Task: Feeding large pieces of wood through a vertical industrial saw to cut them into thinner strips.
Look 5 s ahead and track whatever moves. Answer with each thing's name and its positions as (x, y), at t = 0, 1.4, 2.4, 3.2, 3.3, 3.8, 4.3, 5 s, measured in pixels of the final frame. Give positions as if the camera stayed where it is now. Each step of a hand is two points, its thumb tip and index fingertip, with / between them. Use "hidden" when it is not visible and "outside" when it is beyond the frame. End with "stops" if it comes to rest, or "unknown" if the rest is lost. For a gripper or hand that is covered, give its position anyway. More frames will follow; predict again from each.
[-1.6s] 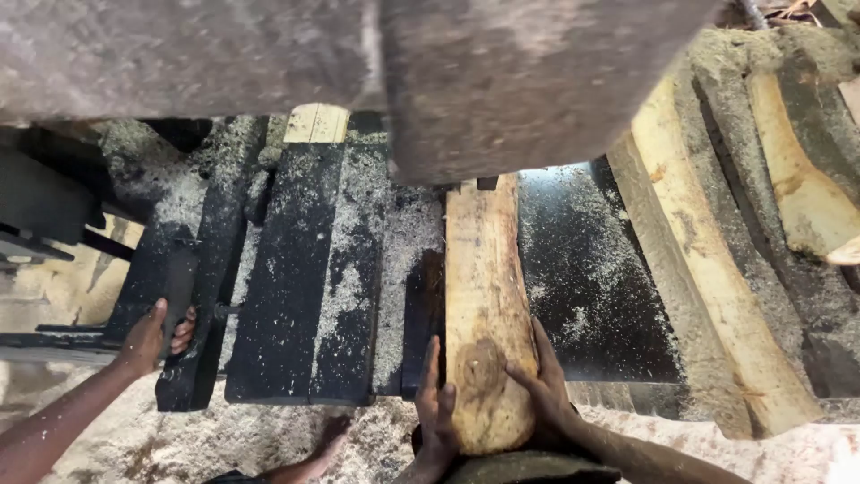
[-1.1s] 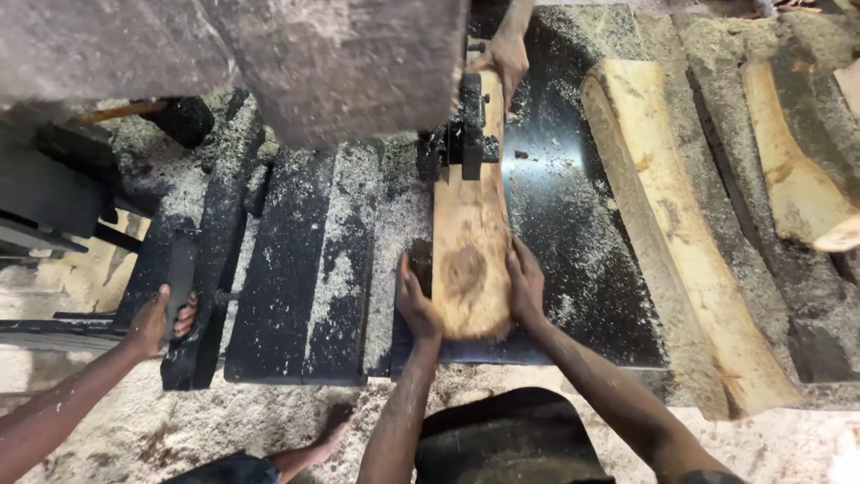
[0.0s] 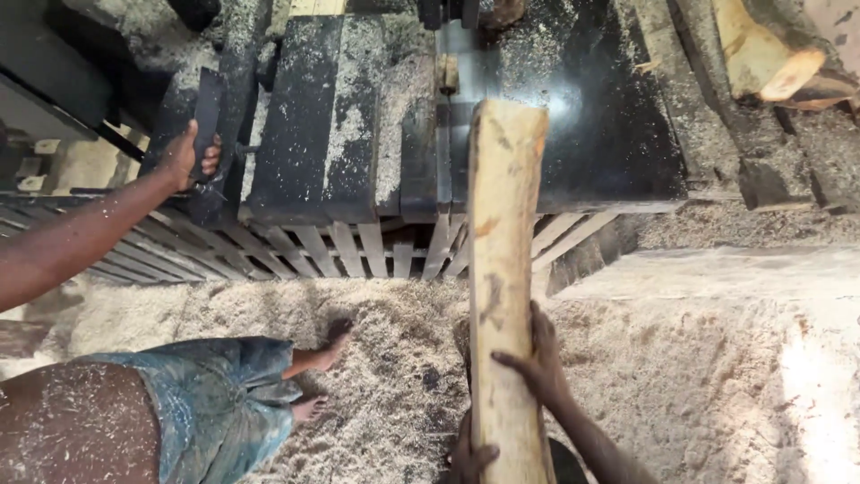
wood piece with rounded knotty end: (500, 11) (500, 11) (500, 11) (500, 11) (500, 11) (616, 61) (585, 158) (478, 259)
curved wood piece with orange mark: (504, 289) (464, 143) (473, 121) (487, 74) (484, 87) (485, 50) (614, 61) (614, 61)
left hand: (282, 218)/(296, 216) (193, 159)/(215, 185) (187, 155)/(210, 181) (239, 180)/(244, 199) (441, 254)/(410, 241) (461, 183)/(441, 138) (522, 278)/(518, 263) (472, 414)/(467, 381)
right hand: (490, 347)/(539, 295) (468, 239)/(500, 203) (478, 313)/(509, 254) (479, 259)/(506, 212) (474, 250)/(500, 206) (571, 153)/(614, 107) (535, 218)/(583, 177) (481, 356)/(517, 288)

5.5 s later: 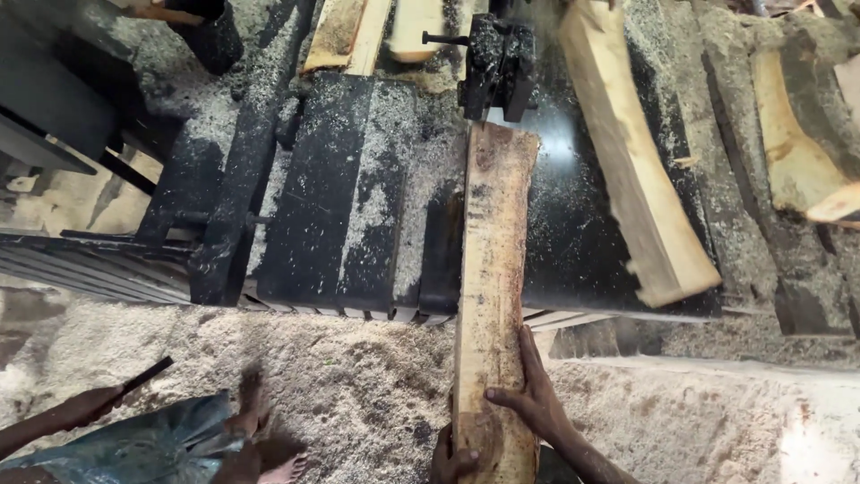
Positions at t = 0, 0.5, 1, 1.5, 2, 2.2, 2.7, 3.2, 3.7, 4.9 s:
wood piece with rounded knotty end: (493, 296) (492, 272) (495, 247) (504, 230) (512, 194) (507, 176) (643, 199) stops
curved wood piece with orange mark: (632, 155) (632, 155) (632, 155) (632, 155) (632, 155) (632, 155) (671, 195) (577, 416) (496, 404) (516, 227)
left hand: (472, 454)/(464, 417) (472, 390)/(461, 364) (217, 273)/(240, 246) (214, 273)/(229, 242) (220, 280)/(232, 248) (218, 279)/(229, 247) (198, 294)/(245, 258) (221, 241)/(227, 212) (219, 249)/(222, 216) (247, 304)/(241, 274)
right hand: (488, 393)/(529, 325) (486, 333)/(526, 276) (487, 314)/(524, 272) (486, 374)/(521, 333) (498, 307)/(518, 277) (494, 270)/(520, 241) (636, 252)/(674, 220) (502, 432)/(560, 370) (448, 482)/(509, 393) (458, 375)/(503, 314)

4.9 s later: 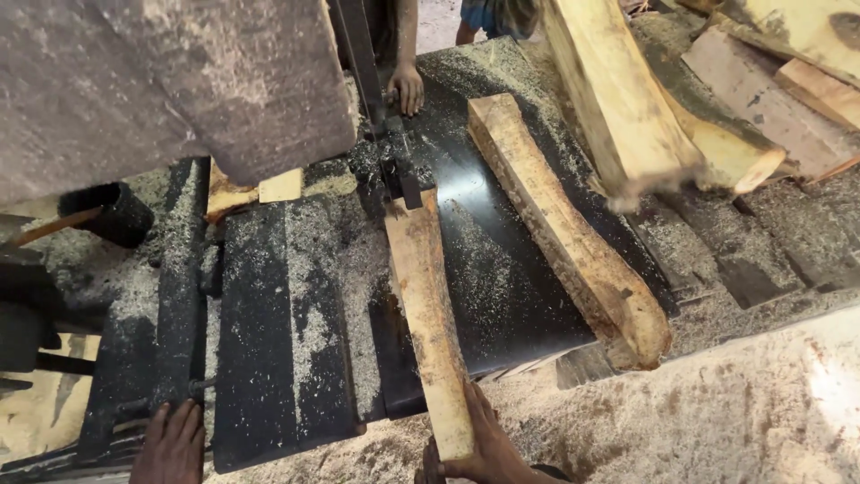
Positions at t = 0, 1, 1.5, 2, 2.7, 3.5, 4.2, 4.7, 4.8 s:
wood piece with rounded knotty end: (564, 229) (564, 229) (564, 229) (564, 229) (564, 229) (551, 307) (467, 482) (428, 399) (424, 385)
curved wood piece with orange mark: (430, 323) (431, 334) (426, 316) (416, 283) (408, 249) (551, 207) stops
left hand: (207, 461)/(195, 429) (180, 450)/(198, 414) (205, 463)/(198, 446) (172, 451)/(183, 412) (175, 453)/(195, 416) (190, 412)/(181, 384) (141, 437)/(164, 385) (159, 444)/(156, 407) (165, 444)/(159, 410)
right hand: (440, 471)/(473, 381) (447, 483)/(454, 459) (474, 443)/(476, 427) (465, 391)/(458, 372) (450, 304)/(447, 297) (524, 352)/(566, 292) outside/(510, 465) outside/(485, 407) outside/(484, 397)

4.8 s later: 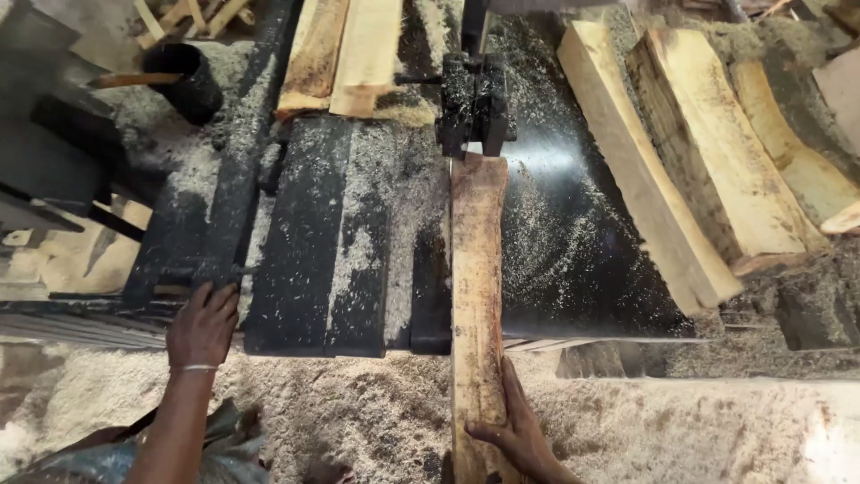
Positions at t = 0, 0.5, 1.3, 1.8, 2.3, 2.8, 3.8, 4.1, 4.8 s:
wood piece with rounded knotty end: (478, 323) (483, 266) (510, 249) (516, 214) (535, 173) (590, 205) stops
curved wood piece with orange mark: (638, 175) (638, 175) (638, 175) (638, 175) (638, 175) (651, 234) (497, 466) (470, 340) (477, 272)
left hand: (207, 318)/(207, 285) (208, 328)/(223, 302) (206, 324)/(221, 300) (224, 343)/(231, 318) (194, 337)/(229, 314) (210, 305)/(235, 276) (203, 308)/(223, 278) (205, 317)/(224, 281) (213, 326)/(219, 292)
right hand: (467, 424)/(510, 357) (463, 346)/(504, 293) (480, 404)/(517, 357) (491, 344)/(523, 303) (486, 277)/(502, 233) (609, 279)/(635, 250) outside/(497, 407) outside/(495, 399) (455, 423)/(491, 354)

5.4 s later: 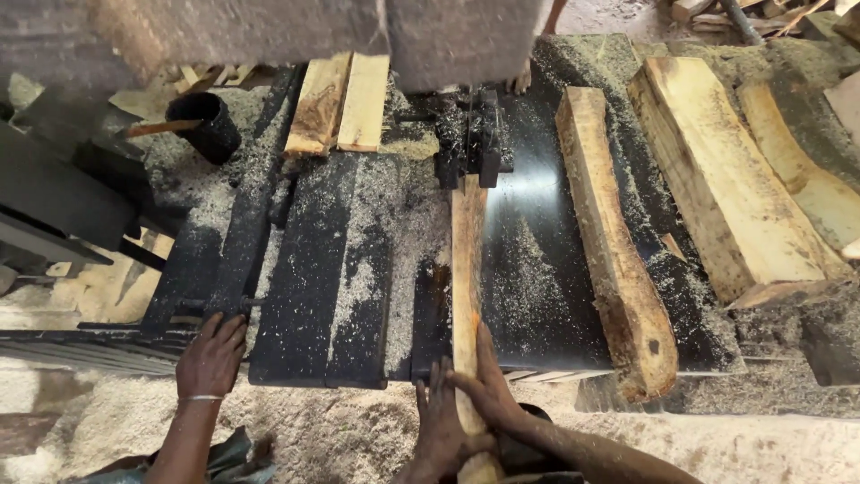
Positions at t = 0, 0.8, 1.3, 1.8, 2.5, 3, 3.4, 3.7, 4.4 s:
wood piece with rounded knotty end: (609, 242) (609, 242) (609, 242) (609, 242) (560, 361) (472, 439) (457, 370) (455, 322) (460, 293)
curved wood piece with orange mark: (466, 302) (475, 278) (479, 233) (491, 232) (542, 202) stops
left hand: (212, 356)/(238, 335) (232, 357)/(230, 322) (229, 359)/(228, 326) (218, 348)/(224, 316) (221, 323)/(222, 295) (215, 329)/(222, 293) (205, 345)/(214, 308) (187, 330)/(217, 307) (205, 351)/(216, 316)
right hand: (451, 378)/(485, 326) (479, 432)/(485, 413) (488, 347)/(494, 317) (536, 304)/(572, 255) (534, 438)/(579, 392) outside/(509, 460) outside/(499, 420) (442, 466)/(497, 391) (443, 371)/(487, 313)

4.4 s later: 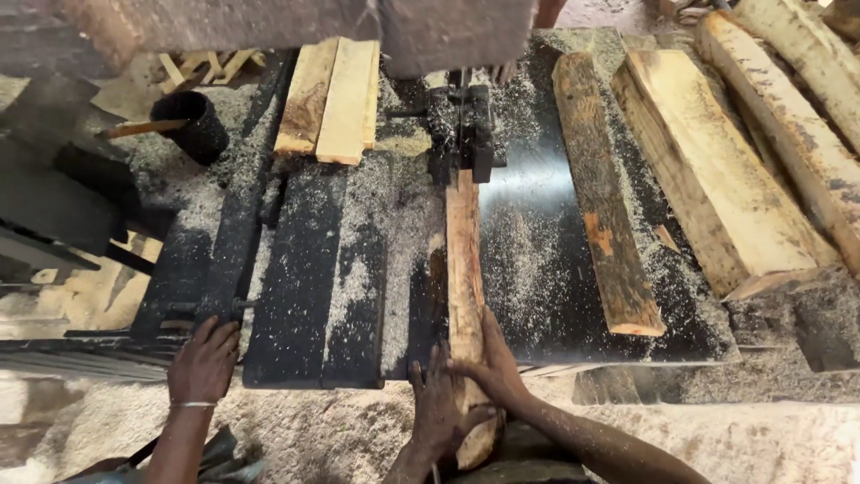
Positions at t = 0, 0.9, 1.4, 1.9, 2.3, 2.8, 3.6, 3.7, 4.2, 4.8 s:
wood piece with rounded knotty end: (466, 289) (477, 271) (475, 237) (475, 219) (596, 194) stops
curved wood piece with orange mark: (601, 195) (601, 195) (601, 195) (601, 195) (610, 280) outside (479, 393) (478, 378) (488, 320) (477, 256)
left hand: (205, 354)/(215, 318) (206, 358)/(218, 322) (203, 358)/(209, 322) (204, 362)/(219, 325) (202, 357)/(219, 321) (229, 317)/(224, 289) (212, 351)/(214, 316) (218, 349)/(212, 317) (221, 351)/(222, 318) (447, 369)/(441, 339)
right hand: (449, 367)/(490, 308) (479, 396)/(511, 352) (477, 349)/(504, 307) (509, 301)/(543, 249) (575, 318)/(591, 293) outside outside outside outside/(488, 430) (468, 385)/(474, 310)

